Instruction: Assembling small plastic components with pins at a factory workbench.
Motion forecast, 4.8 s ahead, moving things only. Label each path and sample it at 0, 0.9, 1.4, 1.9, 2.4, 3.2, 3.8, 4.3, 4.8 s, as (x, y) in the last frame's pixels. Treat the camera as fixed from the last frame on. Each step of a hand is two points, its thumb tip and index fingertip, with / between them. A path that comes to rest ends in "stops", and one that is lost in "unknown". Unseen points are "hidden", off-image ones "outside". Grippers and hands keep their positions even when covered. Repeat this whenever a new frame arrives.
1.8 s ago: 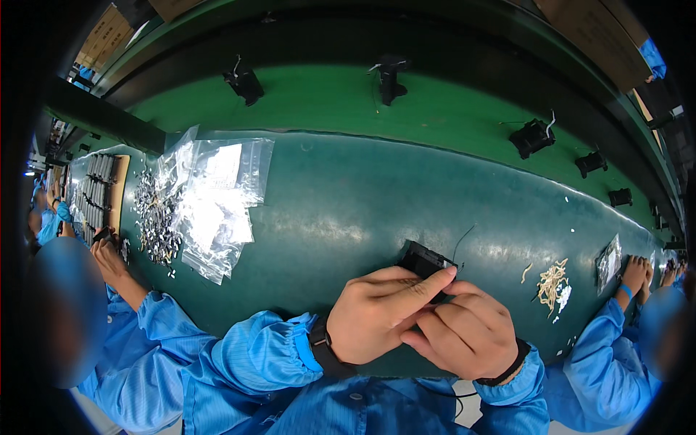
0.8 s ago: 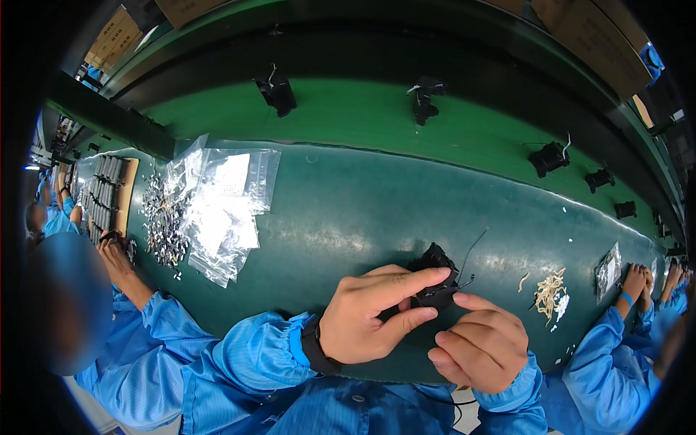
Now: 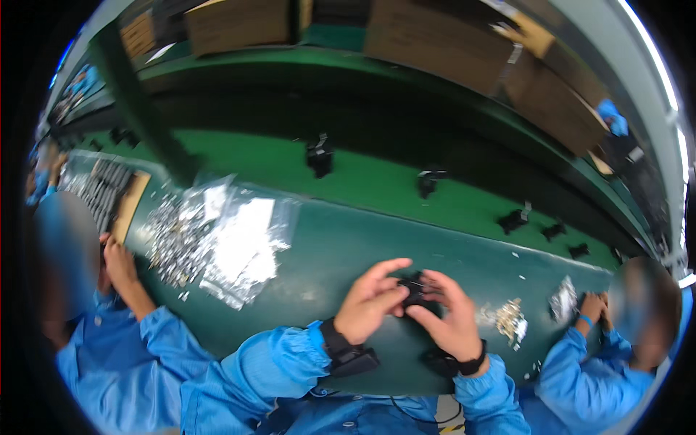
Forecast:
black plastic housing with wires: (413, 291) (257, 153) (405, 179) stops
black plastic housing with wires: (319, 159) (319, 159) (398, 230) (417, 304) (423, 299) (421, 297) (412, 317) hidden hidden
left hand: (403, 291)/(409, 262) (351, 247)/(368, 242) (367, 248)/(361, 230) (397, 303)/(402, 266) (405, 316)/(410, 305) (409, 322)/(409, 315) (420, 317)/(421, 313) (435, 302)/(433, 303) (440, 279)/(435, 285)
right hand: (409, 313)/(425, 272) (262, 165)/(270, 145) (386, 237)/(393, 205) (409, 325)/(426, 272) (407, 336)/(417, 307) (415, 327)/(417, 317) (431, 318)/(432, 311) (450, 296)/(448, 295) (468, 291)/(465, 279)

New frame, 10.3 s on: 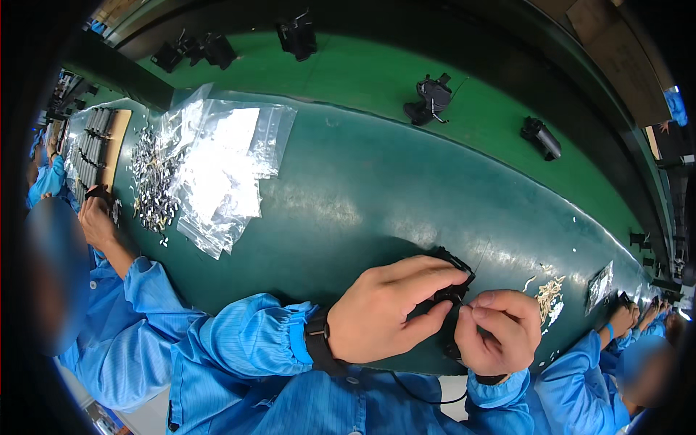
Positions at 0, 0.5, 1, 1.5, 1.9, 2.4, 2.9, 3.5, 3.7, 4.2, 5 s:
left hand: (444, 306)/(463, 272) (442, 302)/(461, 271) (432, 295)/(457, 269) (431, 293)/(455, 270) (437, 295)/(459, 266) (438, 307)/(462, 265) (433, 310)/(463, 272) (432, 313)/(468, 272) (431, 315)/(470, 279) (427, 302)/(461, 254) (439, 300)/(462, 257)
right hand: (461, 311)/(469, 309) (465, 301)/(474, 297) (458, 302)/(470, 298) (462, 298)/(471, 291) (463, 296)/(479, 274) (426, 330)/(438, 318) (410, 345)/(428, 322) (414, 349)/(435, 323) (410, 357)/(434, 327) (424, 348)/(448, 323) (441, 316)/(458, 302)

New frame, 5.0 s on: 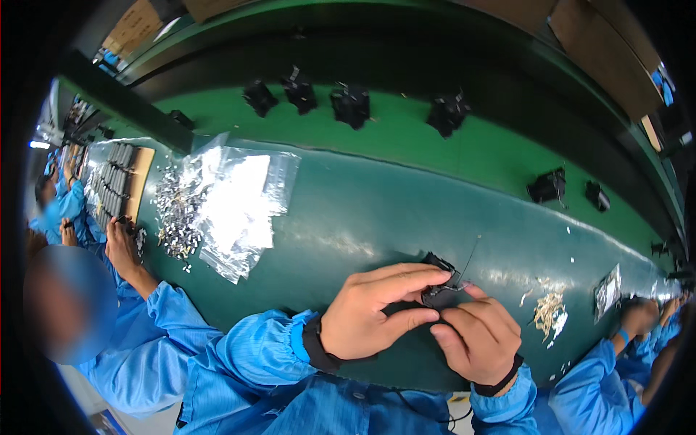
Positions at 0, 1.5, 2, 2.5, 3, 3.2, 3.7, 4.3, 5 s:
black plastic housing with wires: (439, 283) (467, 247) (302, 98) hidden hidden hidden hidden hidden (351, 106)
black plastic housing with wires: (182, 120) (182, 120) (182, 120) (182, 120) (182, 120) (182, 120) (208, 140) (223, 131) (352, 250)
left hand: (428, 315)/(444, 274) (431, 253)/(447, 224) (394, 194)/(429, 206) (387, 190)/(422, 195) (389, 186)/(415, 187) (390, 184)/(414, 182) (388, 196)/(406, 185) (399, 194)/(410, 184) (347, 204)/(379, 203)
right hand: (431, 330)/(446, 316) (448, 306)/(474, 266) (260, 127)/(270, 95) (231, 108)/(238, 87) (234, 97)/(241, 99) (252, 112)/(247, 104) (254, 137)/(237, 117) (263, 133)/(256, 110) (417, 271)/(435, 199)

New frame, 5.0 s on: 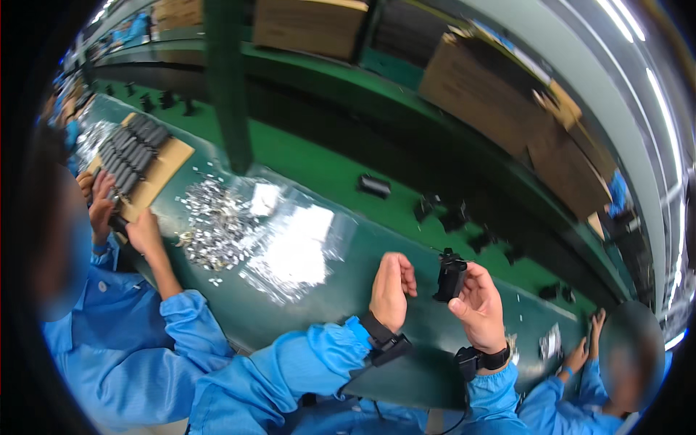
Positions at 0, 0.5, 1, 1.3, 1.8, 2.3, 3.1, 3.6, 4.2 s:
black plastic housing with wires: (450, 276) (457, 324) (461, 321) (451, 319) (457, 333) (457, 322) (457, 306) (460, 316) (461, 327)
left hand: (392, 262)/(408, 266) (440, 326)/(440, 315) (440, 335)/(446, 315) (439, 336)/(446, 315) (453, 331)/(457, 319) (468, 326)/(459, 329) (446, 327)/(451, 321) (448, 334)/(451, 329) (454, 333)/(451, 333)
right hand: (448, 304)/(457, 266) (445, 346)/(454, 329) (451, 333)/(458, 324) (449, 335)/(461, 321) (466, 328)/(471, 318) (462, 331)/(463, 325) (447, 333)/(457, 320) (456, 337)/(457, 330) (464, 331)/(463, 329)

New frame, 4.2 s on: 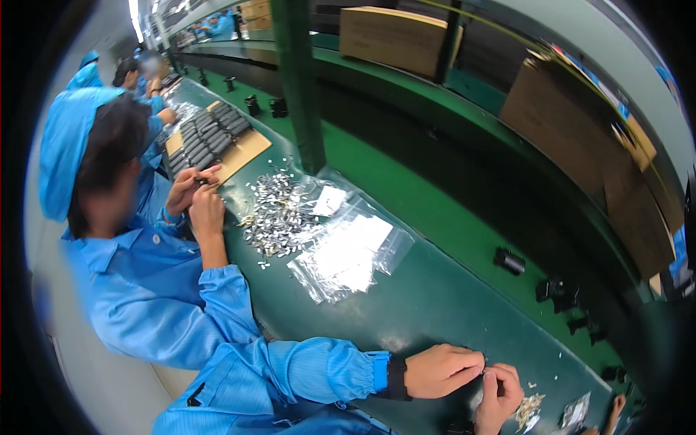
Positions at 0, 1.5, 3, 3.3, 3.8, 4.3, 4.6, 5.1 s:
black plastic housing with wires: (483, 369) (481, 357) (469, 367) (469, 368) (468, 367) (468, 370) (474, 367) (476, 363)
left hand: (478, 373)/(476, 372) (477, 364)/(486, 347) (458, 363)/(476, 354) (460, 367)/(477, 356) (459, 371)/(476, 358) (459, 381)/(484, 358) stops
right hand: (490, 373)/(490, 372) (486, 366)/(496, 345) (470, 379)/(480, 373) (470, 380)/(479, 374) (469, 380)/(480, 372) (473, 380)/(487, 363) (476, 380)/(494, 353) (482, 378)/(500, 363)

